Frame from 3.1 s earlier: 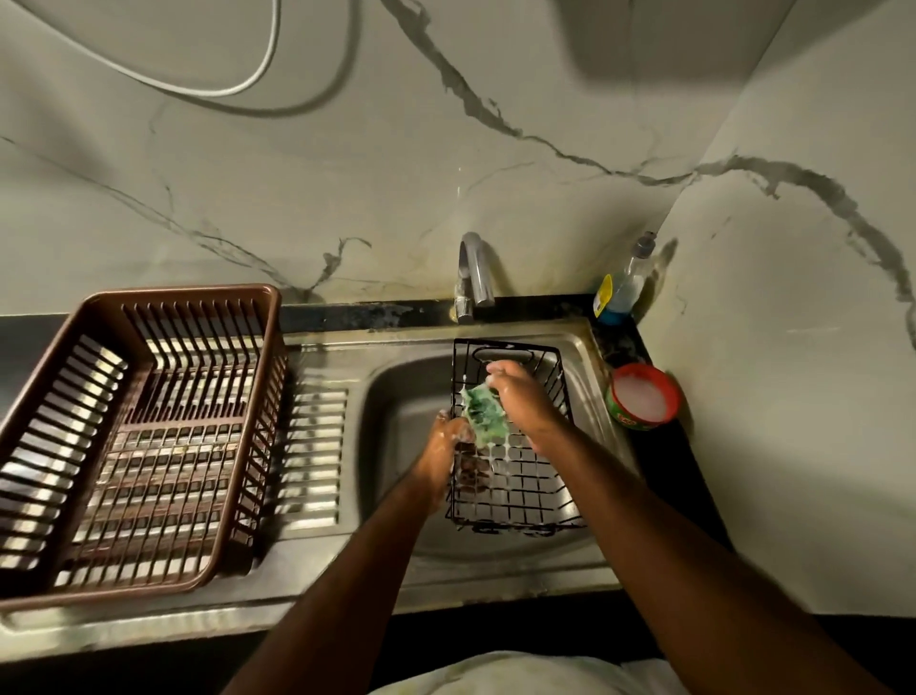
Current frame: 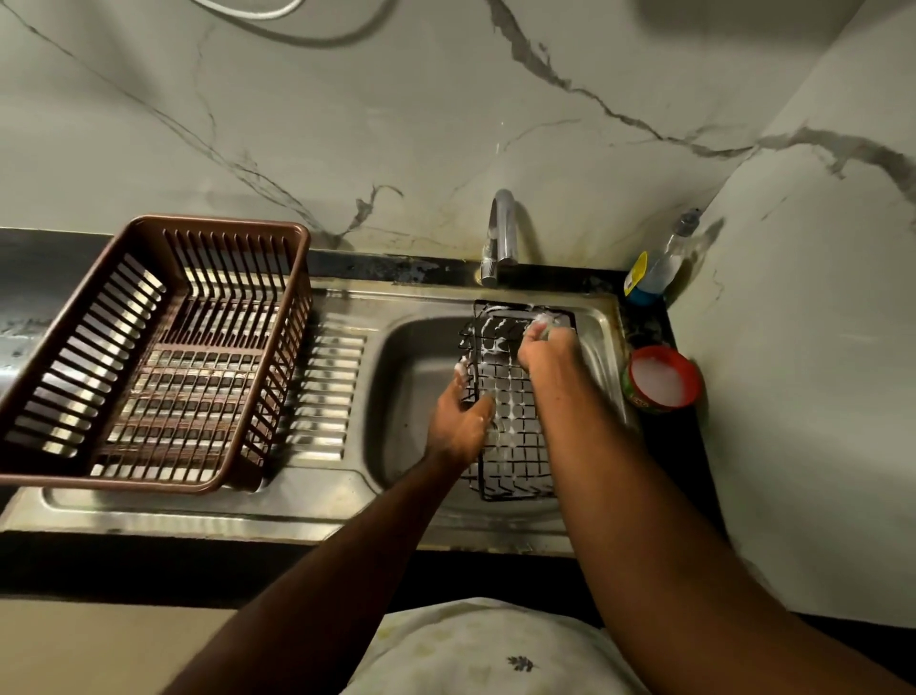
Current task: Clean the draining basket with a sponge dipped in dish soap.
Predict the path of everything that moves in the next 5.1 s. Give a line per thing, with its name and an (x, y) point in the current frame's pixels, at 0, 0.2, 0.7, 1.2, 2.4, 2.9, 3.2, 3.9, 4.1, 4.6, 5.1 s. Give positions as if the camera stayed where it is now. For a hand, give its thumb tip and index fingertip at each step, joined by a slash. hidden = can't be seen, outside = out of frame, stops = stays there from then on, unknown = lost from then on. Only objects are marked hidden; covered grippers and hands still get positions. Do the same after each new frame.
black wire draining basket: (518, 404) (513, 389) (512, 383) (509, 375) (506, 380) (508, 386) (503, 390) (502, 396) (505, 403) (498, 407) (487, 413)
green sponge: (544, 327) (510, 322) (477, 410) (488, 433) (496, 443) (500, 444) (502, 435) (507, 416) (509, 410) (516, 396) (522, 382)
left hand: (498, 389)/(464, 368) (493, 379)/(476, 370) (471, 369)/(485, 377) (470, 361)/(460, 356) (481, 357)/(458, 347) (488, 360)/(465, 338) (493, 354)/(472, 336) (493, 359)/(474, 337) (504, 362)/(484, 339) (511, 369)/(486, 341) (500, 373)/(476, 349)
right hand: (532, 329)/(525, 343) (518, 343)/(520, 329) (486, 415)/(482, 408) (506, 433)/(487, 428) (514, 442)/(503, 438) (518, 434)/(509, 435) (521, 455)/(517, 452) (526, 432)/(522, 428) (523, 398)/(510, 395) (519, 391)/(518, 381) (542, 409)/(529, 402)

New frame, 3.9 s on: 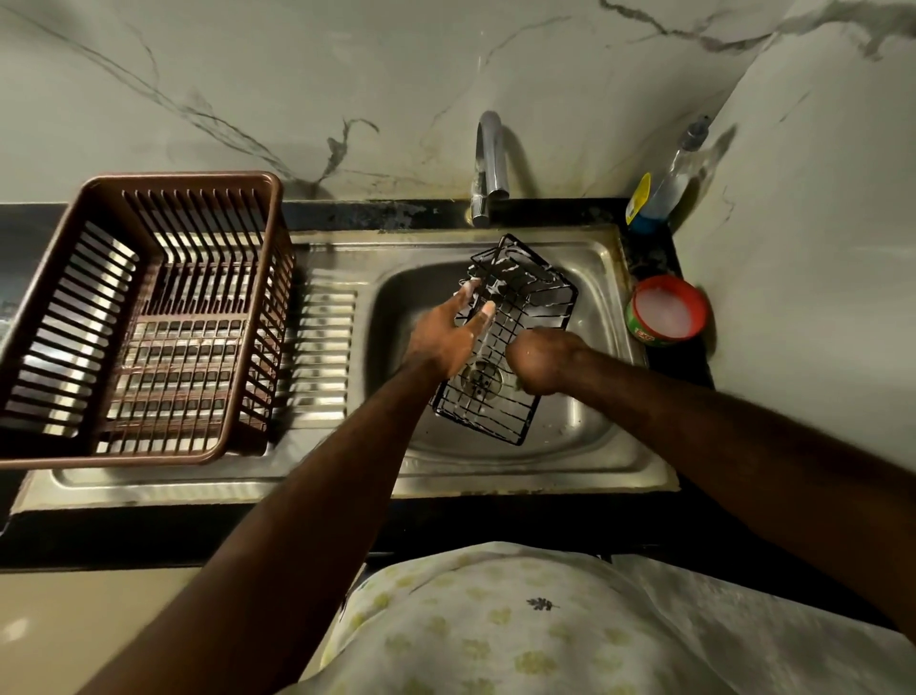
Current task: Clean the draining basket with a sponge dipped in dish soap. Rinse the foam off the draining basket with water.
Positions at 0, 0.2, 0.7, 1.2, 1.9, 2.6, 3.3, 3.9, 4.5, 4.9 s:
black wire draining basket: (502, 341) (506, 348) (498, 353) (487, 360) (498, 357) (491, 362) (473, 353) (464, 339) (461, 338) (456, 360)
green sponge: (509, 361) (510, 355) (516, 340) (522, 325) (632, 299) (648, 305) (664, 311) stops
left hand: (490, 303)/(468, 281) (502, 305)/(479, 283) (509, 312)/(482, 285) (498, 318)/(472, 294) (487, 314)/(469, 309) (480, 314)/(462, 324) (439, 314)/(434, 319) (430, 297)/(421, 306) (419, 294)/(417, 309) (416, 303)/(409, 324)
right hand: (529, 376)/(524, 373) (524, 342)/(510, 340) (520, 335)/(518, 324) (545, 352)/(531, 345) (637, 291)/(640, 289) (663, 291)/(663, 296) (480, 254)/(492, 208) (474, 249)/(475, 205) (484, 239)/(469, 221) (484, 285)/(476, 275)

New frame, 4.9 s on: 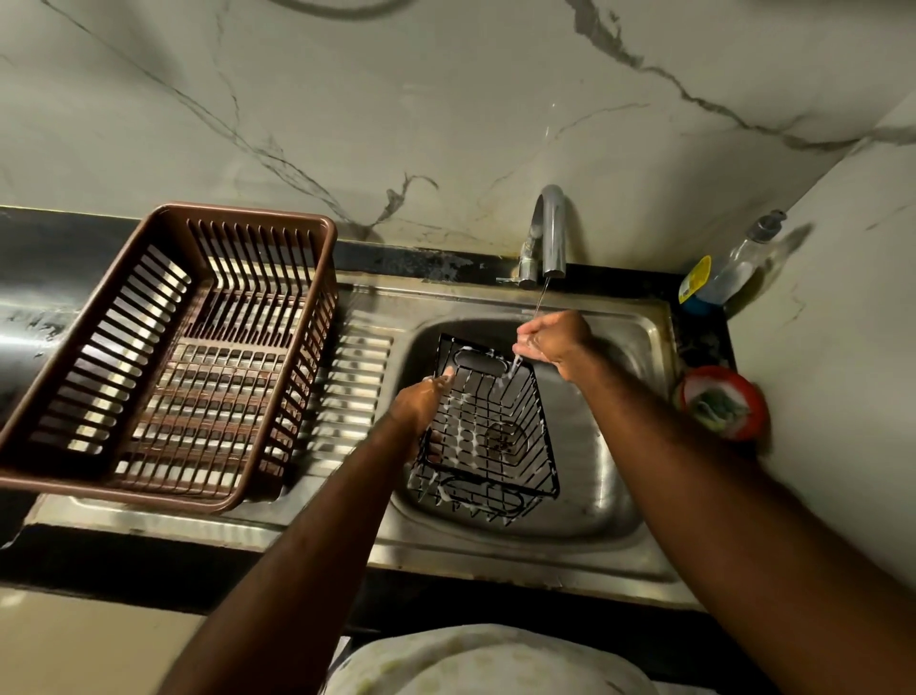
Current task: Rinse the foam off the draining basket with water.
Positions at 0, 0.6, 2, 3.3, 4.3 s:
black wire draining basket: (487, 430) (490, 412) (490, 408) (498, 403) (517, 408)
left hand: (454, 367)/(442, 383) (455, 352)/(438, 366) (458, 346)/(443, 361) (458, 362)/(459, 388) (467, 396)/(487, 373)
right hand: (524, 351)/(517, 340) (520, 269)/(505, 270) (509, 326)/(510, 328) (515, 334)/(521, 337) (524, 328)/(509, 327)

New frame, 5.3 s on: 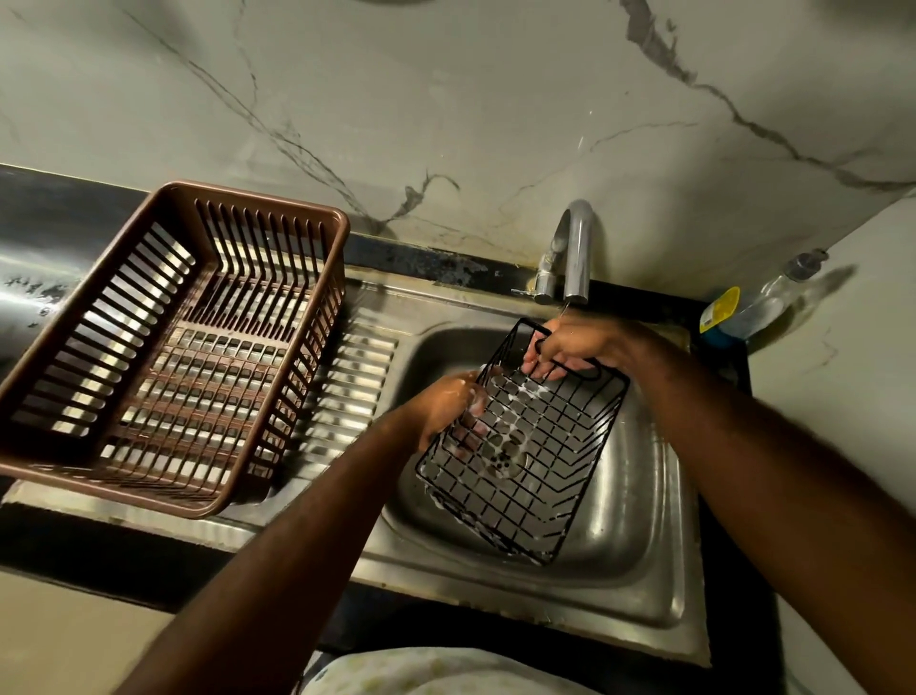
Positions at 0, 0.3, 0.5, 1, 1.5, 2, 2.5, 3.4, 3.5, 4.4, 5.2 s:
black wire draining basket: (524, 437) (535, 448) (538, 445) (536, 430) (513, 418) (492, 386) (490, 376) (507, 374) (505, 377) (520, 377) (527, 365)
left hand: (474, 398)/(493, 389) (483, 412)/(508, 402) (484, 412)/(503, 404) (485, 398)/(503, 393) (468, 390)/(475, 371) (458, 359)/(456, 340) (459, 345)/(448, 321) (491, 343)/(459, 309) (491, 346)/(464, 313) (472, 356)/(480, 339) (474, 351)/(486, 348)
right hand: (543, 364)/(528, 362) (541, 358)/(528, 362) (550, 352)/(522, 351) (558, 356)/(547, 358) (542, 349)/(523, 346) (538, 347)/(529, 330) (536, 336)/(524, 335) (538, 345)/(525, 345) (541, 351)/(519, 347) (569, 305)/(544, 320) (573, 335)/(542, 333)

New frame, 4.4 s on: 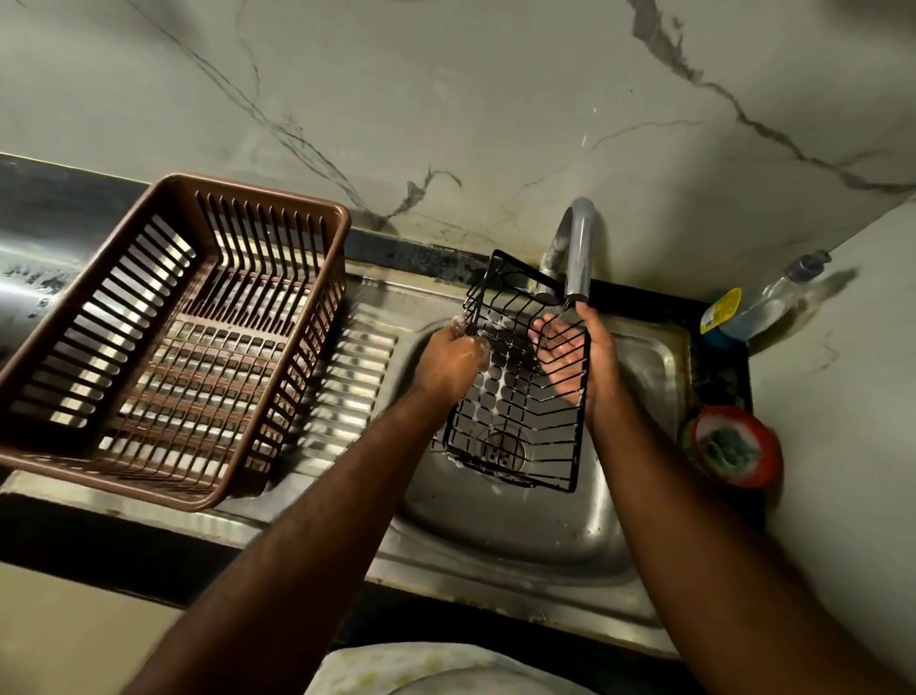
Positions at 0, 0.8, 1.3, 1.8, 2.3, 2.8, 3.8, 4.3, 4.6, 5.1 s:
black wire draining basket: (520, 375) (526, 363) (524, 368) (529, 358) (526, 369) (498, 340) (530, 347) (536, 340) (524, 335) (523, 329)
left hand: (472, 353)/(480, 336) (474, 348)/(486, 346) (468, 343)/(470, 326) (465, 352)/(483, 340) (479, 351)/(484, 331) (482, 331)/(444, 286) (461, 343)/(483, 334) (475, 347)/(495, 342) (465, 341)/(470, 316) (486, 321)/(457, 288)
right hand: (570, 303)/(545, 318) (574, 334)/(542, 331) (547, 341)/(541, 322) (555, 324)/(540, 317) (555, 348)/(541, 349) (533, 355)/(531, 327) (578, 309)/(547, 318) (601, 290)/(553, 309) (575, 307)/(541, 313) (595, 294)/(537, 319)

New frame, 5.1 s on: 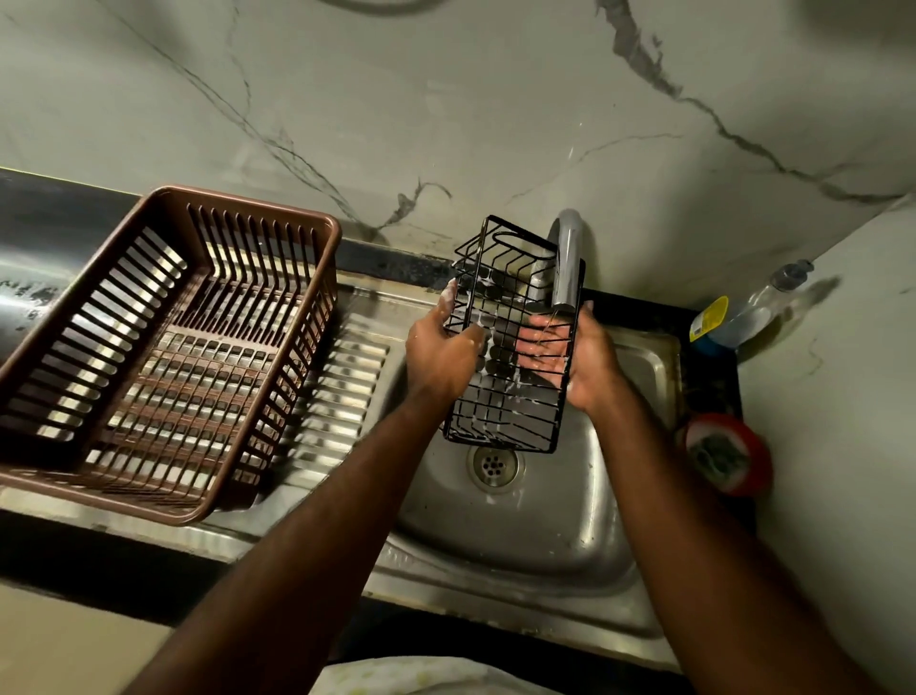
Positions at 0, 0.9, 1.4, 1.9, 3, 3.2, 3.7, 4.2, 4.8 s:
black wire draining basket: (512, 338) (509, 344) (508, 335) (524, 339) (497, 329) (500, 335) (496, 314) (473, 305) (485, 324)
left hand: (474, 331)/(446, 299) (474, 332)/(453, 309) (451, 346)/(463, 341) (463, 347)/(480, 341) (482, 319)/(447, 297) (496, 321)/(458, 294) (484, 314)/(447, 272) (468, 304)/(425, 258) (468, 308)/(434, 276)
right hand: (584, 304)/(527, 328) (536, 350)/(524, 346) (591, 302)/(538, 323) (576, 320)/(538, 331) (537, 341)/(518, 353) (530, 363)/(521, 359) (522, 357)/(514, 340) (523, 331)/(506, 318) (546, 291)/(500, 300)

